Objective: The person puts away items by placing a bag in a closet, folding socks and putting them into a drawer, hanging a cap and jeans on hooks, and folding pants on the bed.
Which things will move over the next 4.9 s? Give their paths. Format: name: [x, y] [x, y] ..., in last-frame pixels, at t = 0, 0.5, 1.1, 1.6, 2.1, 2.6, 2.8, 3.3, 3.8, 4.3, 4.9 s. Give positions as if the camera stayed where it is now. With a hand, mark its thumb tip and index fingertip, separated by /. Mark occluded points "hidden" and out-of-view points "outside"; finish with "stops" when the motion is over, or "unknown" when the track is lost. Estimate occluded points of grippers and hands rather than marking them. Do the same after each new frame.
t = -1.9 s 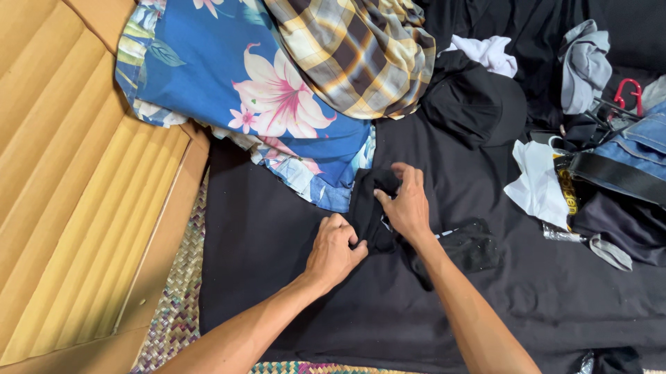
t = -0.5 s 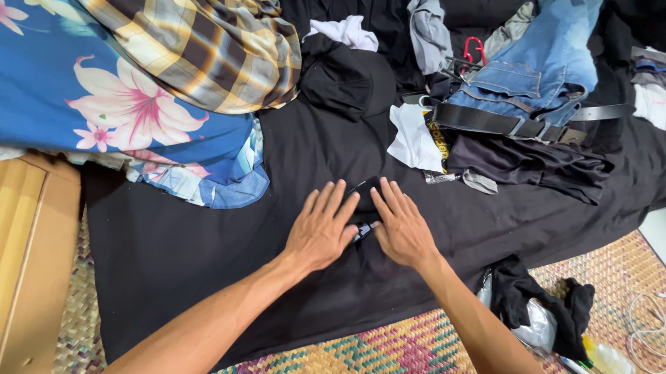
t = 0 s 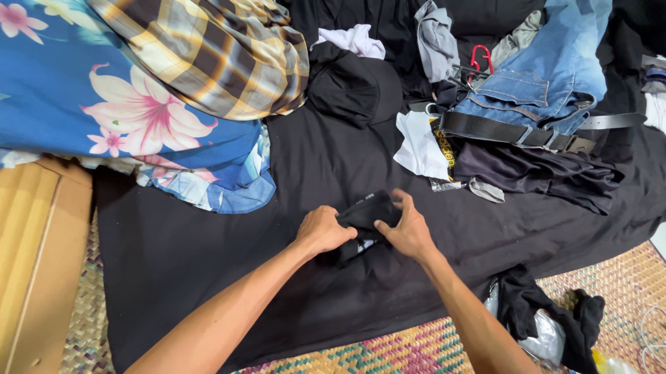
black folded socks with white logo: [366, 218] [359, 233] [392, 212] hidden hidden hidden hidden hidden hidden hidden hidden
left hand: [353, 233]/[335, 218] [341, 249]/[328, 219] [362, 218]/[307, 215] unknown
right hand: [380, 222]/[399, 195] [373, 221]/[371, 204] [419, 187]/[427, 133] unknown

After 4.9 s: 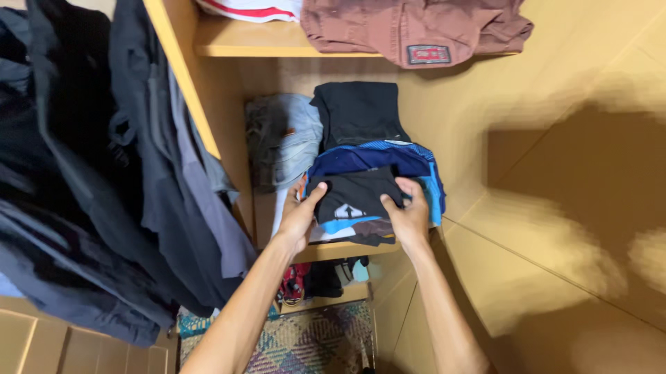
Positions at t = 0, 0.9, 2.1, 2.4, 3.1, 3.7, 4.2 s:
black folded socks with white logo: [356, 196] [348, 180] [348, 180] [348, 180] [348, 180] [352, 179] [338, 227]
wooden drawer: [349, 250] [342, 246] [326, 314] [334, 310] stops
left hand: [322, 186]/[310, 180] [321, 263]/[327, 270] [299, 325]/[280, 326] [323, 329]/[320, 337] [388, 314]/[381, 302] [326, 175]/[305, 175] [313, 223]/[310, 210]
right hand: [383, 195]/[396, 178] [357, 243]/[357, 241] [327, 326]/[332, 316] [350, 283]/[355, 276] [365, 273]/[366, 270] [368, 237]/[369, 231] [372, 259]/[363, 264]

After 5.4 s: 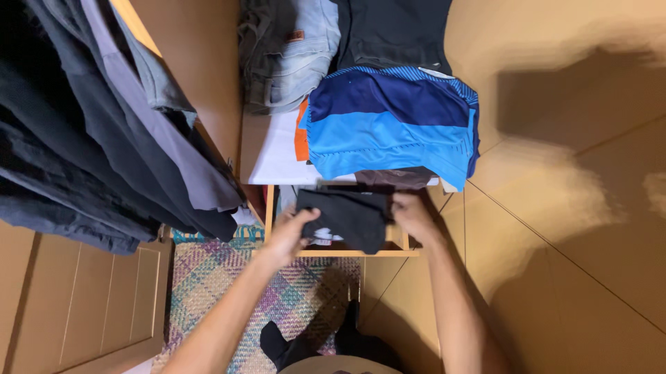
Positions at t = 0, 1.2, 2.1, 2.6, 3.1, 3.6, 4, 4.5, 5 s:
black folded socks with white logo: [343, 218] [361, 224] [396, 196] [396, 196] hidden hidden hidden hidden hidden
left hand: [317, 215]/[313, 207] [335, 250]/[342, 224] [325, 319]/[339, 284] outside outside outside outside outside outside
right hand: [393, 206]/[385, 207] [381, 242]/[383, 227] [391, 358]/[390, 323] outside outside outside outside outside outside

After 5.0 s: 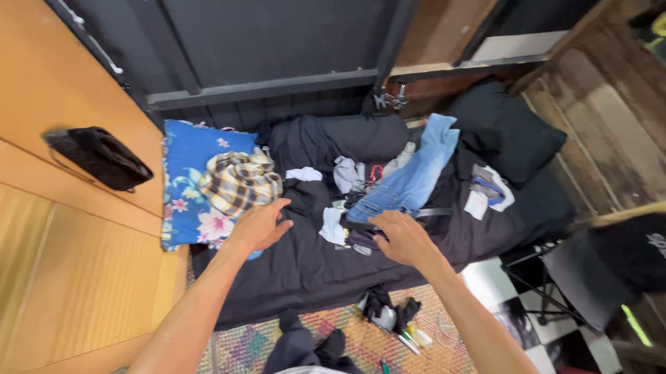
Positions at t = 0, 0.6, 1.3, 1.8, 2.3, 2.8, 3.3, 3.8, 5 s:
black cap: [306, 196] [306, 196] [306, 196] [306, 196] [299, 214] [286, 216] [267, 216] [208, 241] [105, 179]
left hand: [289, 224]/[286, 201] [274, 209]/[269, 196] [273, 209]/[268, 199] [275, 212]/[269, 204] [275, 210]/[271, 205] [268, 208]/[269, 200] [250, 211]/[250, 213] [194, 226]/[195, 225] [64, 150]/[42, 152]
right hand: [376, 238]/[372, 219] [327, 210]/[321, 196] [303, 204]/[298, 194] [299, 209]/[296, 198] [286, 210]/[287, 206] [294, 203]/[294, 202] [275, 192]/[275, 195] [209, 222]/[199, 219] [95, 142]/[88, 131]

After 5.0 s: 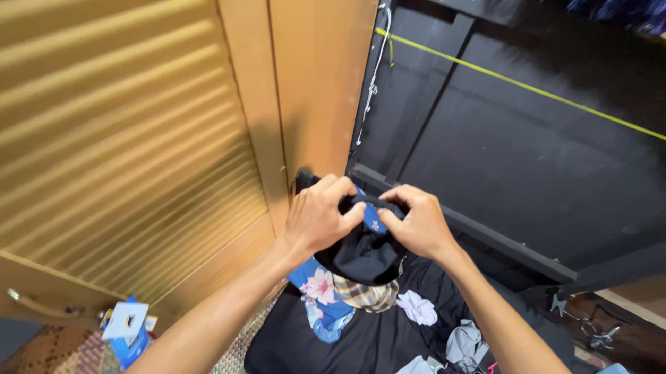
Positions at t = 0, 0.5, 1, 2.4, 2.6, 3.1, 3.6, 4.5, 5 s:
black cap: [362, 247] [416, 137] [398, 56] [394, 53] [398, 48] [436, 44] [436, 44] hidden hidden
left hand: [365, 208]/[350, 196] [405, 94]/[394, 92] [382, 28]/[377, 33] [371, 45]/[369, 47] [377, 41]/[375, 40] [435, 117]/[444, 75] [493, 216]/[521, 177] outside outside
right hand: [381, 211]/[384, 198] [423, 109]/[431, 101] [397, 31]/[403, 27] [390, 34]/[389, 19] [404, 41]/[404, 18] [482, 109]/[486, 67] [554, 258]/[574, 216] outside outside

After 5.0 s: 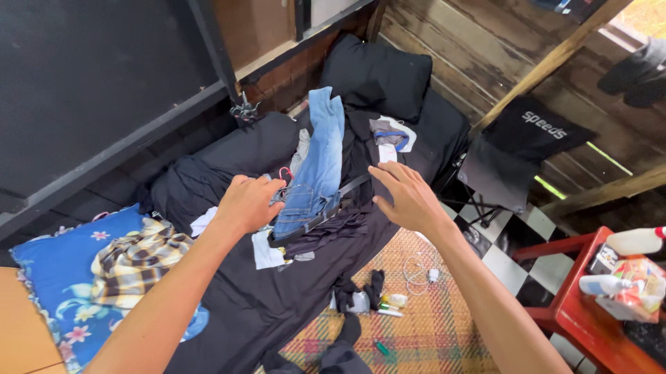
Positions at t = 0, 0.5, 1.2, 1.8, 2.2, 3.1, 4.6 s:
blue jeans with black belt: [317, 168] [317, 168] [317, 168] [317, 168] [317, 168] [325, 193] [357, 196]
left hand: [283, 205]/[282, 183] [304, 203]/[299, 184] [306, 225]/[302, 213] [306, 252]/[301, 240] [298, 257]/[292, 243] [290, 230]/[282, 216] [338, 153]/[335, 138]
right hand: [377, 200]/[373, 168] [396, 195]/[389, 167] [336, 222]/[328, 204] [320, 244]/[312, 230] [322, 240]/[316, 232] [315, 219]/[312, 206] [415, 167]/[424, 141]

